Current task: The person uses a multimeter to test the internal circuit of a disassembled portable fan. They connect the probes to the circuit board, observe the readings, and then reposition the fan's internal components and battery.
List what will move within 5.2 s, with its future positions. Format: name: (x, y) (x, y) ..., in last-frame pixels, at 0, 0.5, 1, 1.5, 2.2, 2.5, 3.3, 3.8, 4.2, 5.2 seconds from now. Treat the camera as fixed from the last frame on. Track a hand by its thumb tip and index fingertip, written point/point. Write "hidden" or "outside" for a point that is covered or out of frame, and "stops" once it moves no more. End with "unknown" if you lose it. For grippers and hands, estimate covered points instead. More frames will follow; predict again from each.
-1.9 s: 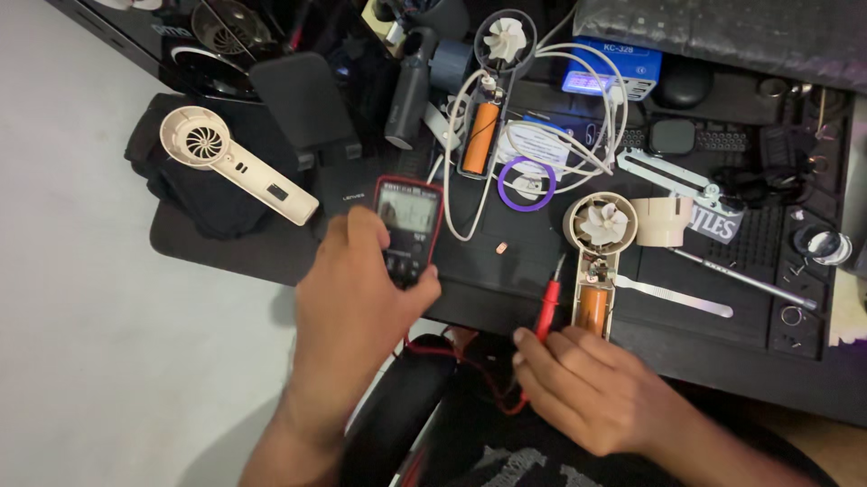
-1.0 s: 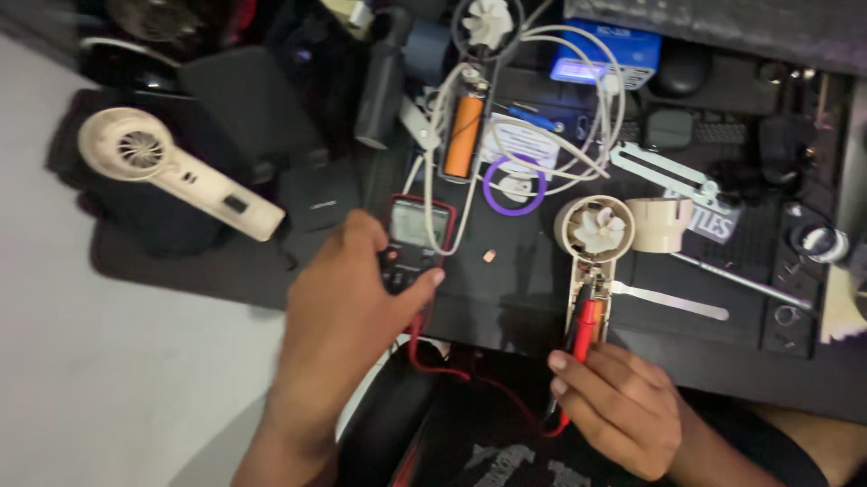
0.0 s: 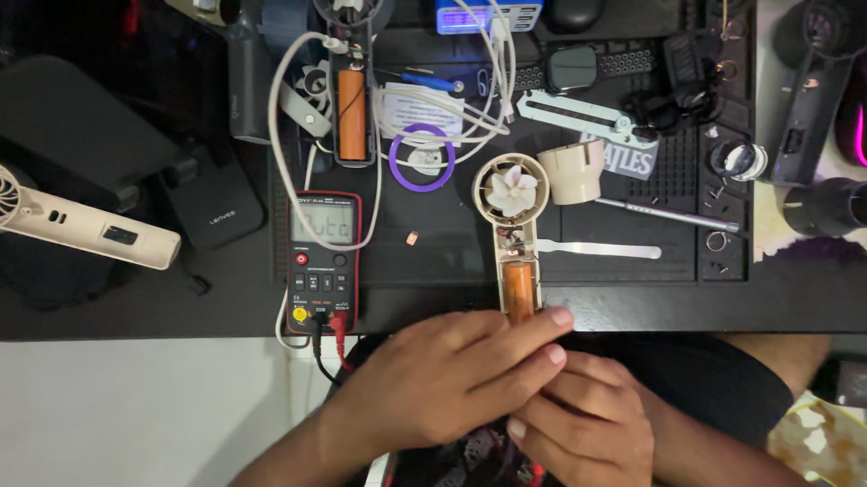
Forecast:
red test probe: (530, 351) (544, 376) (477, 367) (470, 331) (482, 325) (482, 326) (490, 333) stops
black test probe: hidden hidden (640, 337) (661, 319) (632, 320) (631, 316) (638, 319) (636, 309) (639, 310) (631, 314)
left hand: (517, 386)/(554, 349) (527, 377)/(548, 341) (513, 326)/(513, 309) (505, 301)/(499, 280) (509, 302)/(504, 275) (511, 303)/(505, 271) (520, 308)/(509, 273) (513, 304)/(500, 284) (515, 303)/(504, 279) (517, 303)/(507, 278)
right hand: (513, 428)/(522, 423) (525, 392)/(547, 402) (640, 332)/(660, 329) (634, 290)/(657, 289) (606, 313)/(635, 297) (599, 311)/(635, 294) (605, 309)/(632, 294) (610, 300)/(645, 290) (612, 300)/(642, 286) (608, 298)/(633, 288)

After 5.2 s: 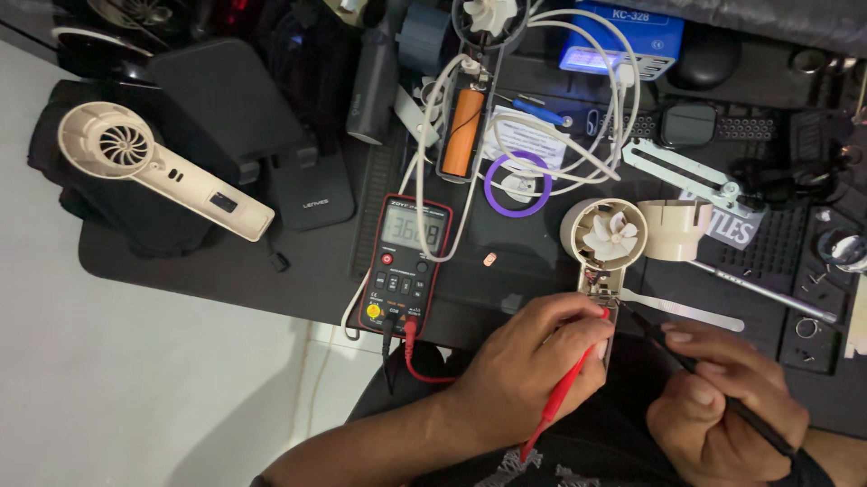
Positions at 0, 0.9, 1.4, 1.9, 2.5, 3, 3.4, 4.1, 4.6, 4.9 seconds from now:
red test probe: (570, 375) (565, 373) (563, 373) (564, 378) (526, 407) (481, 383) (391, 342) (344, 210) (353, 229) (352, 234)
black test probe: (714, 387) (711, 392) (710, 393) (710, 393) (589, 380) (502, 371) (409, 343) (361, 206) (365, 228) (364, 232)
left hand: (600, 351)/(603, 326) (598, 353)/(604, 322) (595, 354)/(603, 323) (598, 356)/(606, 325) (560, 399)/(586, 363) (483, 382)/(519, 327) (408, 375)/(410, 338) (361, 225)/(364, 195) (369, 236)/(372, 208) (372, 246)/(373, 209)
right hand: (691, 365)/(720, 361) (689, 374)/(719, 363) (688, 374)/(721, 366) (683, 374)/(717, 368) (605, 430)/(612, 401) (542, 406)/(552, 363) (540, 396)/(545, 376) (660, 378)/(681, 370) (607, 338)/(638, 310) (617, 313)/(631, 289)

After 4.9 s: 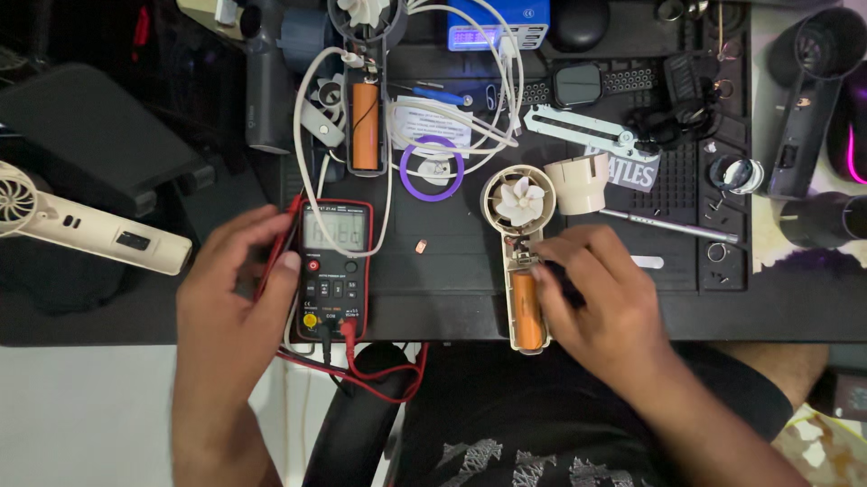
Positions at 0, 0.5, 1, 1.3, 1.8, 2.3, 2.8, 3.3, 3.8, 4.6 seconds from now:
small fan circuit board: (524, 253) (532, 255) (530, 255) (526, 254) (539, 253) (544, 254) (547, 251) (539, 263) (536, 269) (542, 277)
left hand: (291, 254)/(285, 217) (273, 319)/(246, 303) (523, 284)/(514, 252) (515, 280)/(506, 250) (514, 273)/(518, 240) (512, 273)/(507, 241) (518, 274)/(512, 240) (511, 274)/(504, 244) (513, 275)/(512, 250) (515, 273)/(511, 246)
right hand: (539, 271)/(543, 245) (548, 258)/(554, 248) (553, 259)/(556, 247) (551, 261)/(559, 238) (537, 260)/(557, 237) (550, 257)/(563, 233) (556, 253)/(561, 227) (548, 267)/(557, 247) (547, 270)/(556, 253) (557, 272)/(562, 261)

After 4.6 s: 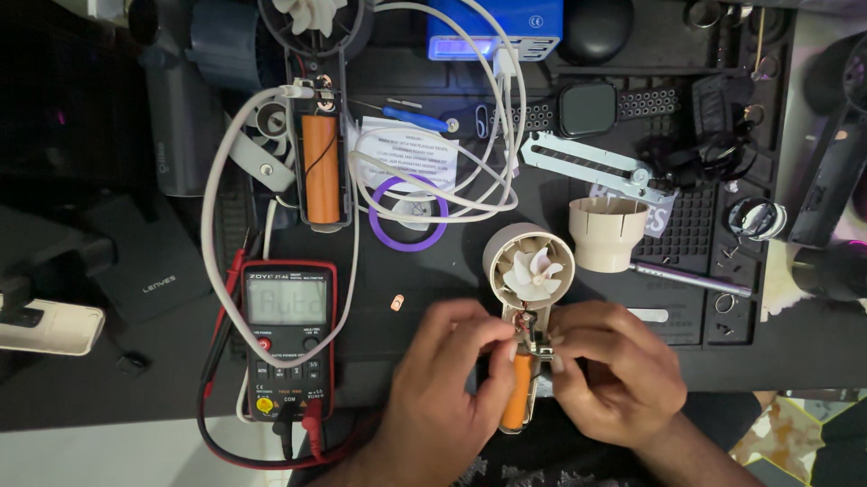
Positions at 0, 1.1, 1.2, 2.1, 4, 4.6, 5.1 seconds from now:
opened beige fan with orange battery: (524, 322) (530, 328) (531, 332) (545, 362) (506, 437) (529, 368) (538, 366)
small fan circuit board: (538, 346) (535, 340) (536, 344) (548, 366) hidden (534, 370) (540, 366)
left hand: (508, 349)/(505, 325) (524, 367)/(520, 341) (526, 368)/(519, 340) (535, 392)/(532, 349) (508, 442)/(479, 418) (521, 392)/(508, 377) (531, 382)/(521, 363)
right hand: (556, 343)/(563, 337) (573, 342)/(578, 331) (569, 343)/(577, 332) (600, 398)/(610, 389) unknown

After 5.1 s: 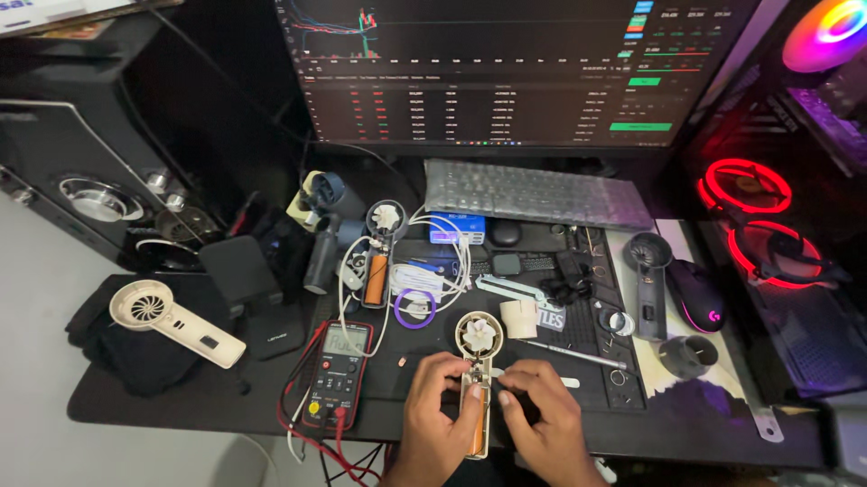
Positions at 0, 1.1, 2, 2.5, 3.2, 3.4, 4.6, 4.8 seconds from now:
left hand: (475, 387)/(467, 367) (473, 391)/(465, 370) (473, 387)/(464, 366) (473, 386)/(464, 365) (473, 377)/(471, 361) (474, 376)/(471, 362) (470, 370)/(473, 355) (470, 370)/(472, 356)
right hand: (504, 395)/(506, 380) (503, 397)/(504, 382) (505, 384)/(503, 365) (501, 380)/(501, 370) (497, 382)/(494, 366) (500, 382)/(498, 371) stops

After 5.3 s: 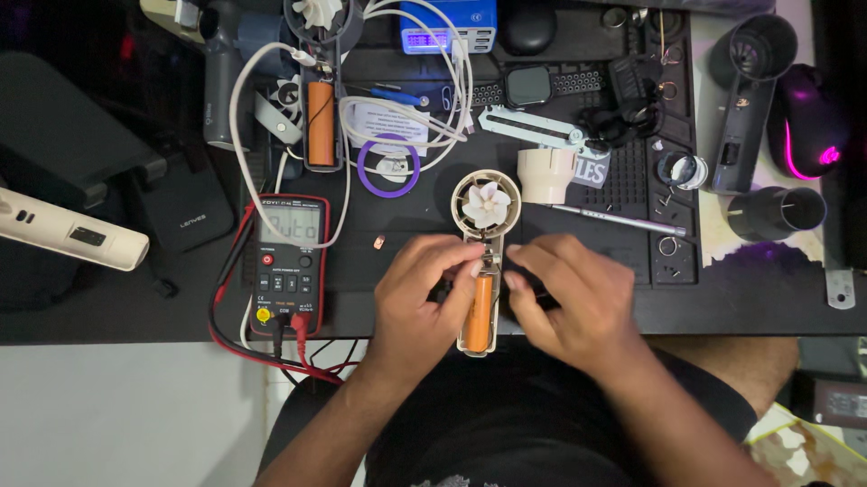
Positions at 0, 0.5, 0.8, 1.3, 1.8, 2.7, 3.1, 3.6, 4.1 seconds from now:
left hand: (473, 265)/(475, 247) (465, 262)/(461, 253) (465, 264)/(464, 254) (468, 264)/(463, 252) (467, 263)/(462, 249) (470, 267)/(462, 252) (468, 265)/(451, 262) (471, 268)/(463, 251) (468, 264)/(464, 250)
right hand: (511, 271)/(519, 254) (500, 270)/(488, 250) (499, 271)/(491, 251) (506, 267)/(511, 252) stops

